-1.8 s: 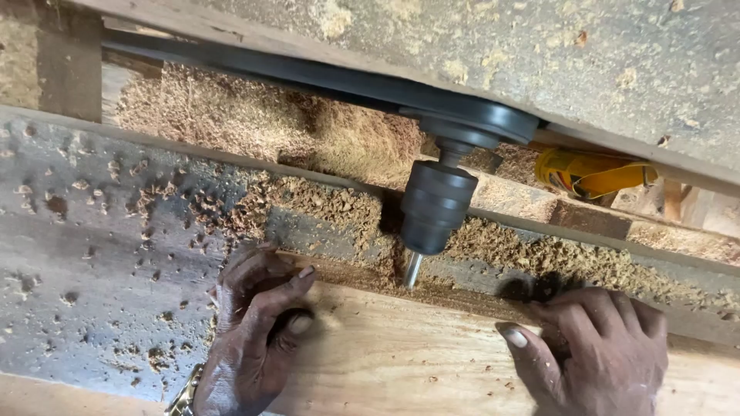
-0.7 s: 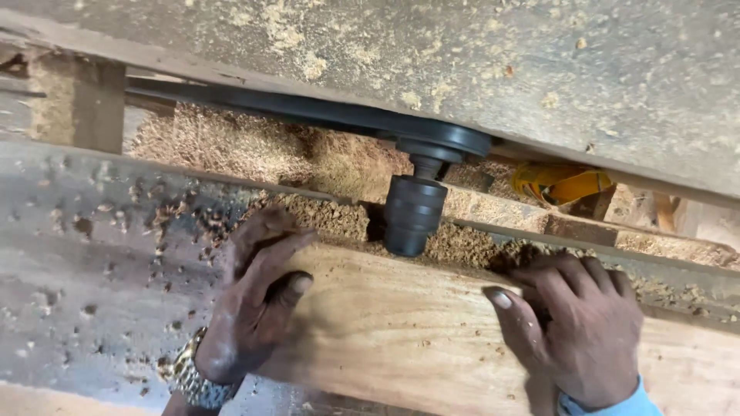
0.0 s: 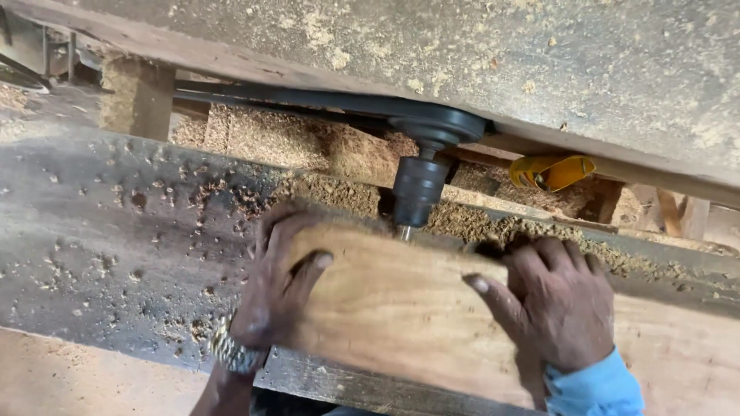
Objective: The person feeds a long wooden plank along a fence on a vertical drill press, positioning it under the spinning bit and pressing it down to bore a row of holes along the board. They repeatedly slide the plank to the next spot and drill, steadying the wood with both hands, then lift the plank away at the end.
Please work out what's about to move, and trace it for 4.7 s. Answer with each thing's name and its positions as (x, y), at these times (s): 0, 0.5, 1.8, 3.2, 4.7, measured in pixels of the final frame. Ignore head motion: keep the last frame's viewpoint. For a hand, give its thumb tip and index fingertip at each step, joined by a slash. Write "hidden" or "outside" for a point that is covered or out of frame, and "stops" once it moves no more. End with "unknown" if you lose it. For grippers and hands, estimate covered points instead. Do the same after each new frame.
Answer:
long light wooden plank: (474, 321) (452, 349) (456, 334) (461, 298) (492, 285)
left hand: (329, 255)/(318, 219) (327, 312)/(312, 281) (323, 286)/(309, 253) (333, 245)/(322, 206) (286, 262)/(307, 258)
right hand: (473, 283)/(505, 264) (462, 325)/(502, 321) (479, 312)/(516, 300) (490, 275)/(526, 261) (498, 235)/(531, 233)

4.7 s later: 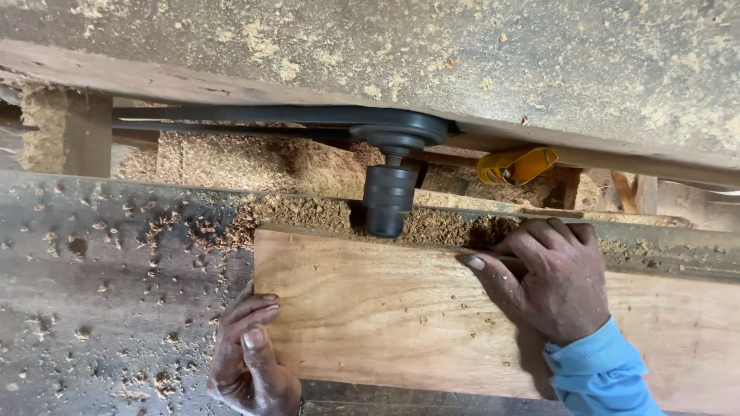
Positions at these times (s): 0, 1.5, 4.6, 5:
long light wooden plank: (468, 321) (437, 405) (427, 383) (443, 394)
left hand: (249, 325)/(273, 313) (297, 388)/(280, 355) unknown
right hand: (469, 264)/(501, 257) (429, 375)/(461, 344) (428, 350)/(458, 326) (425, 346)/(458, 327)

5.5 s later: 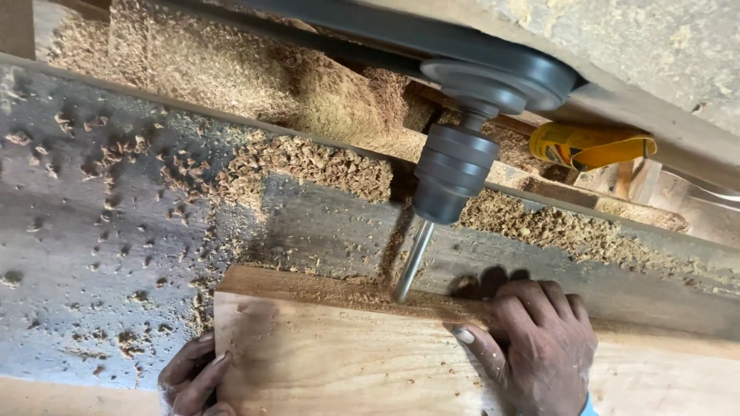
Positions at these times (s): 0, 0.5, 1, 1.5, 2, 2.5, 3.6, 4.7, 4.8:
long light wooden plank: (451, 370) (453, 367) (453, 360) (455, 359) (461, 358) (468, 358) (476, 351) (494, 350) (495, 350)
left hand: (230, 413)/(230, 360) (210, 386)/(224, 348) (203, 360)/(222, 336) (221, 364)/(224, 332) (194, 351)/(205, 328) (206, 340)/(213, 318) (196, 326)/(209, 300) (219, 305)/(224, 277) (206, 299)/(209, 271)
right hand: (456, 325)/(491, 313) (459, 323)/(495, 312) (460, 318)/(495, 306) (463, 309)/(496, 300) (470, 307)/(502, 297) (474, 302)/(505, 292) (484, 296)/(518, 290) (498, 284)/(530, 282) (500, 284)/(532, 282)

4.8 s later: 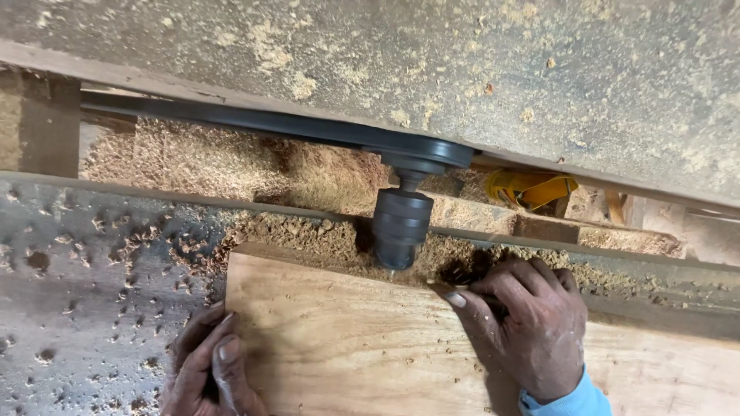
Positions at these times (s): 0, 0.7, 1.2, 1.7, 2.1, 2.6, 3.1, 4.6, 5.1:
long light wooden plank: (451, 354) (484, 365) (462, 388) (431, 397) (431, 396) (441, 361) (442, 339) (431, 392) (429, 389)
left hand: (216, 336)/(220, 316) (301, 319)/(269, 269) (317, 352)/(285, 288) (303, 386)/(271, 329) outside/(233, 387) (220, 405)/(230, 351) unknown
right hand: (452, 297)/(483, 293) (460, 306)/(487, 289) (423, 352)/(465, 318) (409, 364)/(448, 342) (420, 345)/(452, 317) (438, 309)/(472, 286) (439, 302)/(472, 274) (422, 365)/(452, 345) (422, 363)/(453, 345)

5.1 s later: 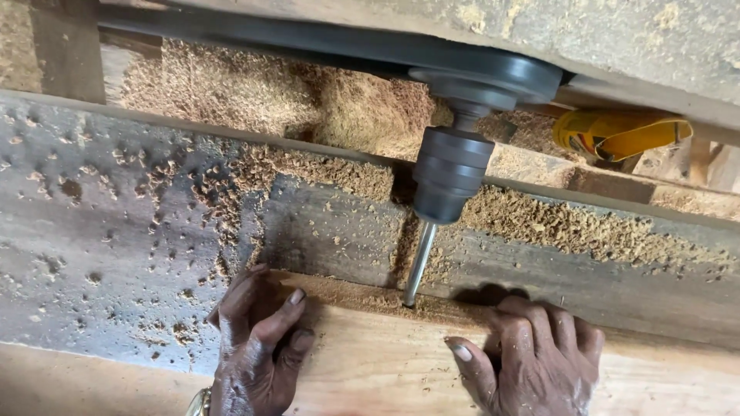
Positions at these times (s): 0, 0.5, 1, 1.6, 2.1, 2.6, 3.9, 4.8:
long light wooden plank: (462, 370) (458, 367) (467, 377) (458, 374) (449, 369) (460, 365) (478, 339) (497, 398)
left hand: (307, 322)/(303, 294) (314, 327)/(304, 299) (306, 338)/(291, 304) (274, 362)/(269, 343) (276, 351)/(262, 349) (277, 345)/(264, 344) (288, 301)/(272, 290) (323, 305)/(316, 248)
right hand: (456, 338)/(494, 322) (454, 338)/(483, 313) (453, 340)/(488, 321) (449, 332)/(490, 312) (450, 330)/(498, 325) (462, 320)/(505, 322) (501, 291)/(539, 281) (482, 310)/(522, 306)

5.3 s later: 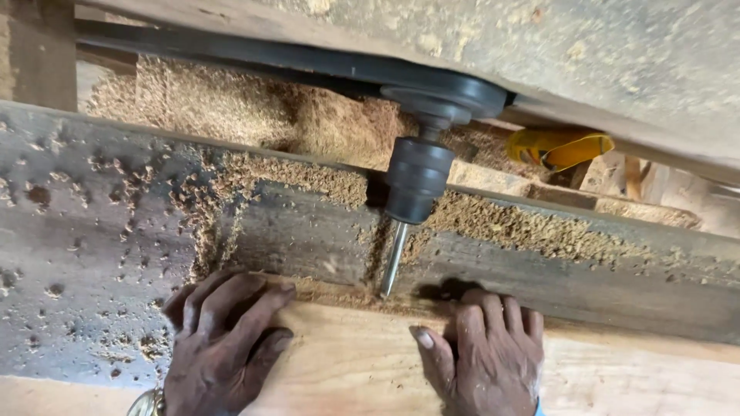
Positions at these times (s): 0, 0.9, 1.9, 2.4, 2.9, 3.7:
long light wooden plank: (451, 367) (445, 348) (450, 356) (430, 342) (442, 353) (450, 339)
left hand: (293, 335)/(286, 293) (292, 339)/(288, 302) (275, 368)/(259, 348) unknown
right hand: (421, 330)/(456, 322) (421, 330)/(459, 313) (433, 333)/(463, 306) (426, 327)/(454, 295) (427, 319)/(456, 296) (424, 318)/(453, 291)

